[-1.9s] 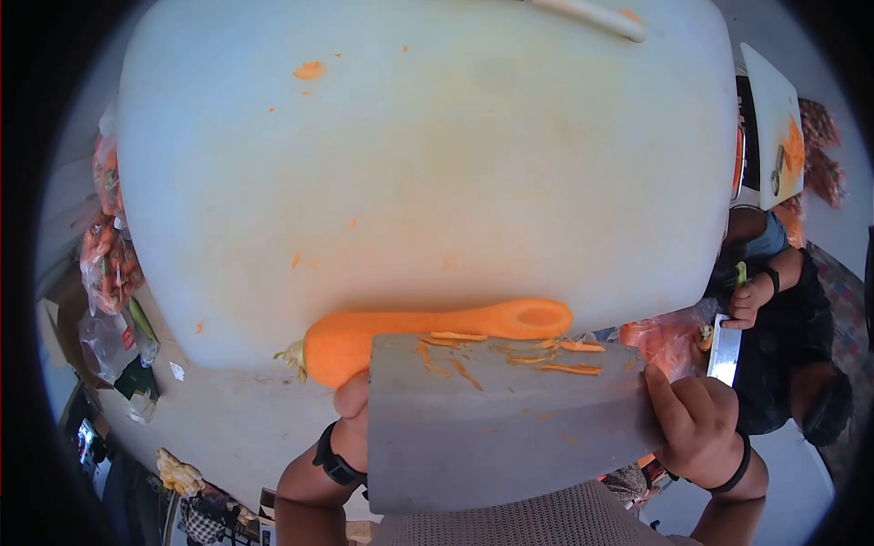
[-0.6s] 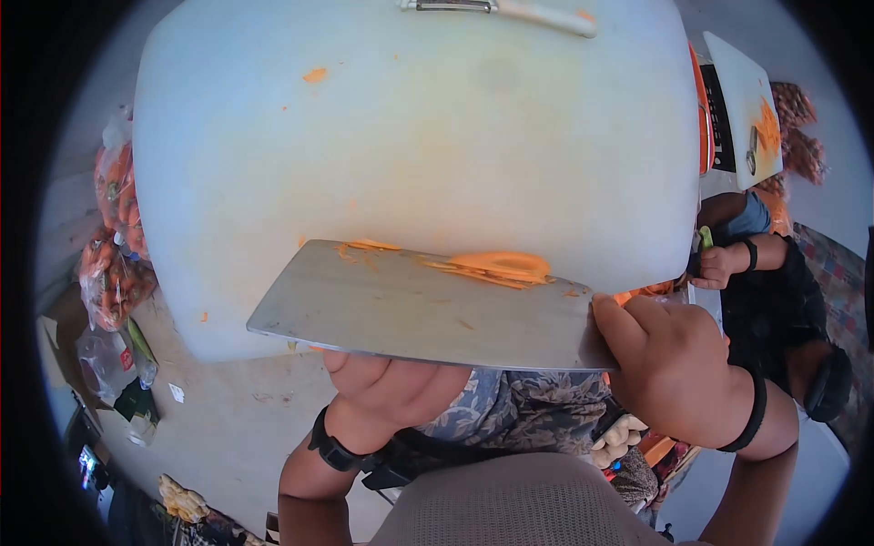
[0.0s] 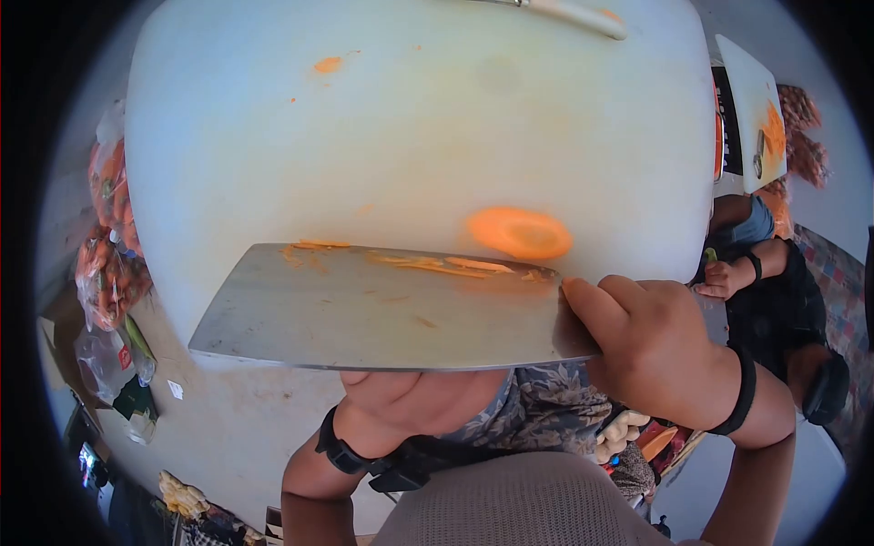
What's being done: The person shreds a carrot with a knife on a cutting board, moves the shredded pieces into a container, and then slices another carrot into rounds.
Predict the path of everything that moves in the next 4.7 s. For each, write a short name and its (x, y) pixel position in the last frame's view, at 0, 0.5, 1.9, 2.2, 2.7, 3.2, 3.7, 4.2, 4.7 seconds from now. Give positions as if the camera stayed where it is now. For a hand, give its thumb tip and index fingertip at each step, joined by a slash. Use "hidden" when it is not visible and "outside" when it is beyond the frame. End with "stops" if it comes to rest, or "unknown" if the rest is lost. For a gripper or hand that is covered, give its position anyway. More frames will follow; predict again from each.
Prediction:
steel cleaver: (396, 311) (439, 355) (411, 353) (448, 371) (443, 366) (379, 326) (438, 360) (448, 370) (378, 317)
peeled carrot: (447, 278) (431, 278) (444, 276) (429, 279) (436, 280) (432, 276) (429, 273) (420, 279) (418, 276)
left hand: (464, 344)/(488, 327) (460, 374)/(477, 356) (464, 385)/(476, 347) (427, 389)/(437, 355) (455, 379)/(470, 349) (473, 357)/(495, 326) (423, 383)/(434, 362) (429, 375)/(448, 357) (460, 354)/(490, 342)
right hand: (582, 334)/(587, 306) (644, 397)/(630, 347) (623, 382)/(608, 329) (647, 401)/(636, 350) (638, 393)/(624, 337) (585, 349)/(568, 297) (642, 400)/(628, 347) (644, 393)/(632, 343) (583, 349)/(574, 304)

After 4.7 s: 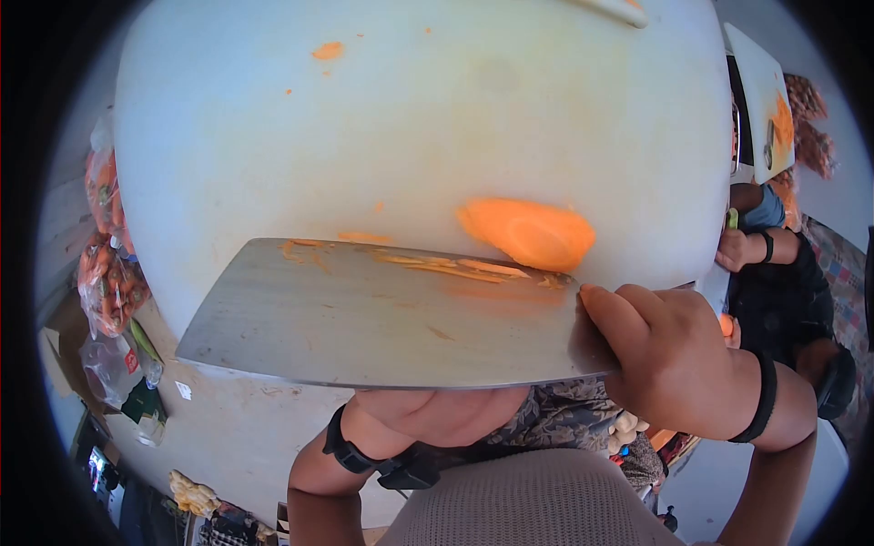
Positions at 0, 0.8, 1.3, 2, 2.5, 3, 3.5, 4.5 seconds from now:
steel cleaver: (393, 318) (455, 367) (459, 362) (387, 301) (449, 363) (479, 363) (466, 369) (429, 344)
peeled carrot: (435, 274) (432, 270) (435, 270) (430, 268) (427, 266) (412, 269) (423, 274) (426, 271)
left hand: (481, 355)/(513, 342) (445, 380)/(444, 333) (455, 385)/(463, 344) (490, 346)/(514, 329) (451, 365)/(455, 329) (443, 362)/(451, 327) (463, 388)/(478, 354) (466, 349)/(476, 339)
right hand: (607, 347)/(600, 301) (660, 397)/(654, 350) (661, 390)/(651, 341) (586, 349)/(608, 347) (653, 406)/(647, 356) (670, 413)/(665, 361) (658, 400)/(647, 347) (627, 399)/(630, 360)

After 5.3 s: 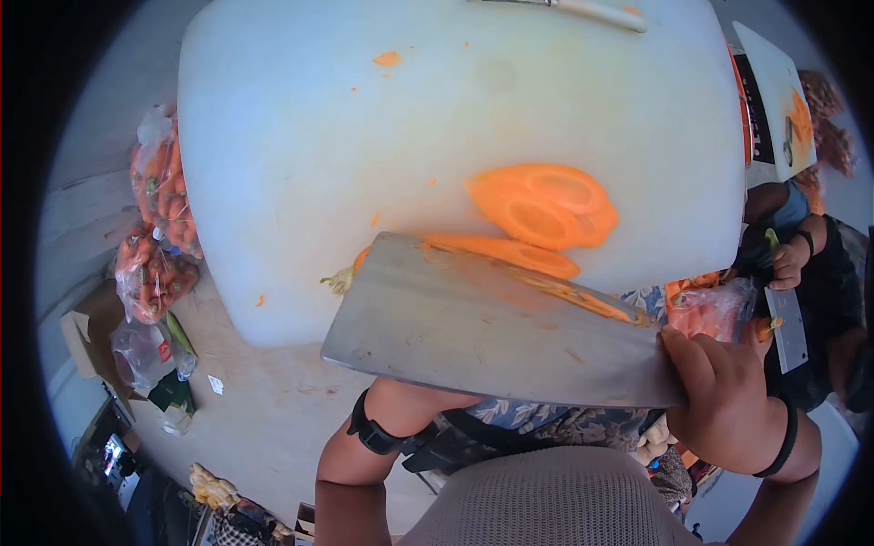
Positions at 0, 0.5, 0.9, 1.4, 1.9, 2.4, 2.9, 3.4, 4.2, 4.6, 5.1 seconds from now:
steel cleaver: (494, 332) (422, 269) (417, 249) (474, 259) (704, 155) (719, 164) (723, 163) (717, 156) (715, 149) stops
peeled carrot: (457, 244) (375, 312) (381, 290) (321, 276) (317, 162) (321, 170) stops
stack of carrot slices: (544, 205) (544, 205) (544, 205) (544, 205) (544, 205) (563, 204) (556, 189) (559, 199) (568, 212) (572, 226) (562, 230)
left hand: (505, 348)/(508, 322) (496, 326)/(514, 316) (504, 301)/(514, 305) (388, 280)/(382, 271) (385, 165)/(378, 121) (571, 258)/(584, 190) (582, 245)/(577, 173) (597, 261)/(590, 193) (617, 257)/(606, 217) (615, 286)/(617, 227) (574, 285)/(587, 246)
right hand: (682, 398)/(671, 329) (610, 327)/(617, 303) (597, 314)/(600, 294) (627, 320)/(633, 309) (716, 240)/(715, 235) (716, 257)/(713, 252) (715, 252)/(712, 256) (713, 247)/(712, 256) (715, 248)/(710, 249) stops

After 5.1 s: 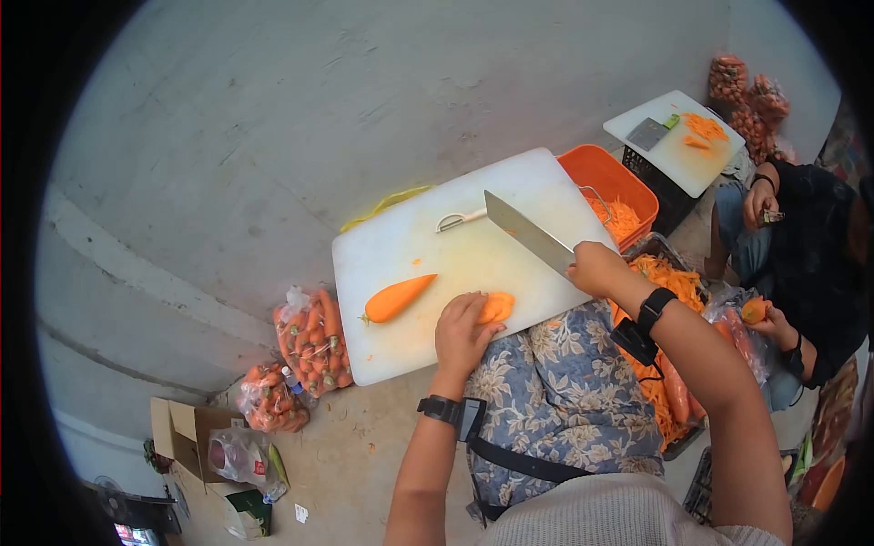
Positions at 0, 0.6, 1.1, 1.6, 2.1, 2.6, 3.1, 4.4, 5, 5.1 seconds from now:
steel cleaver: (529, 233) (531, 232) (531, 233) (512, 269) (485, 311) (515, 317) (483, 328) (478, 338) (504, 350) (493, 344)
left hand: (497, 323)/(486, 300) (498, 316)/(492, 294) (486, 321)/(479, 303) (484, 321)/(482, 307) (484, 325)/(484, 313) (481, 332)/(481, 318) (483, 338)/(486, 323) (487, 340)/(487, 326) (500, 354)/(496, 336) (498, 351)/(493, 333)
right hand: (573, 273)/(583, 275) (572, 270)/(586, 273) (573, 273)/(583, 272) (570, 290)/(577, 285) (556, 313)/(556, 306) (585, 307)/(569, 292) (555, 306)/(541, 293) (557, 306)/(535, 289) (580, 305)/(550, 288) (568, 303)/(541, 287)

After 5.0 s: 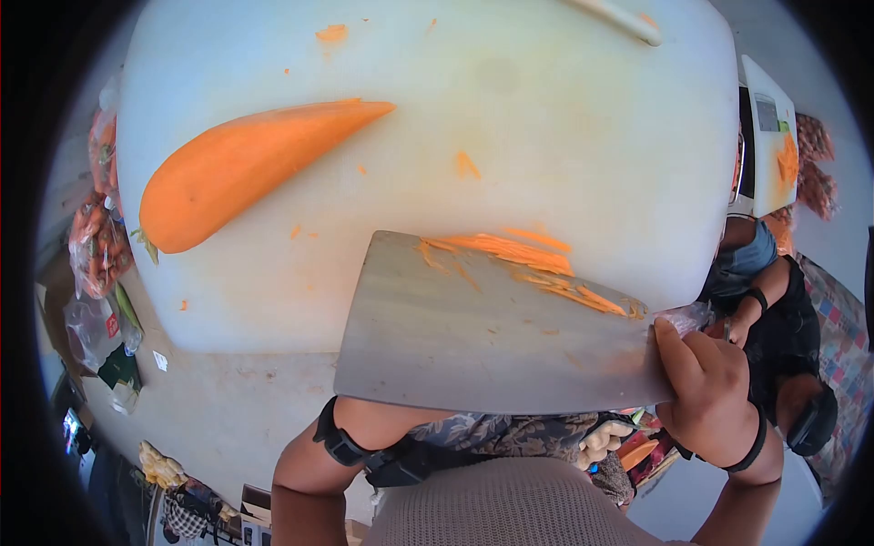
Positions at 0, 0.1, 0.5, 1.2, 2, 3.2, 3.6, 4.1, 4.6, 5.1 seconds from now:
steel cleaver: (494, 334) (476, 311) (477, 325) (427, 310) (473, 306) (437, 286) (462, 312) (464, 318) (433, 304) (445, 330)
left hand: (489, 352)/(495, 311) (488, 348)/(493, 306) (485, 353)/(488, 310) (485, 349)/(500, 307) (484, 336)/(494, 308) (476, 322)/(501, 304) (482, 333)/(491, 303) (482, 340)/(494, 316) (483, 332)/(493, 304) (477, 352)/(487, 317)
right hand: (671, 381)/(659, 319) (660, 360)/(648, 301) (665, 372)/(652, 316) (641, 351)/(625, 296) (660, 362)/(652, 314) (630, 349)/(633, 321) (658, 376)/(653, 333) (662, 391)/(654, 333) (648, 379)/(641, 327) (655, 384)/(641, 320)

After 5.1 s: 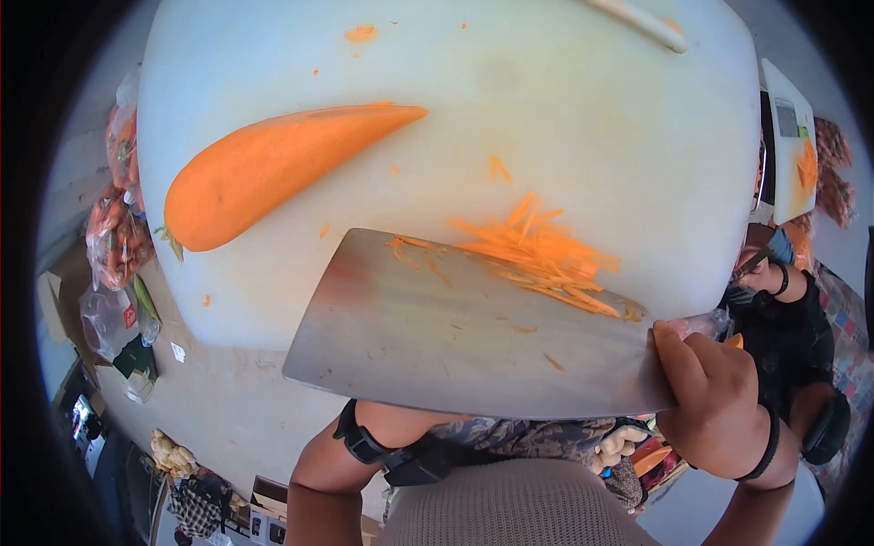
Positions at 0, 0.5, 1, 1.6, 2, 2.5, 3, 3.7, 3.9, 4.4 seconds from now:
steel cleaver: (471, 332) (449, 334) (415, 297) (422, 301) (426, 292) (464, 318) (408, 294) (469, 338) (473, 333) (440, 300)
left hand: (502, 354)/(513, 321) (496, 349)/(508, 319) (502, 339)/(517, 312) (501, 336)/(510, 305) (508, 332)/(518, 303) (490, 339)/(498, 308) (497, 335)/(507, 313) (474, 361)/(486, 347) (475, 356)/(489, 342) (481, 335)/(504, 317)
right hand: (673, 391)/(662, 328) (661, 393)/(653, 340) (633, 363)/(624, 310) (638, 366)/(627, 316) (626, 358)/(633, 330) (664, 391)/(656, 337) (619, 354)/(624, 332) (672, 415)/(660, 343) (669, 408)/(657, 339) (647, 384)/(640, 352)

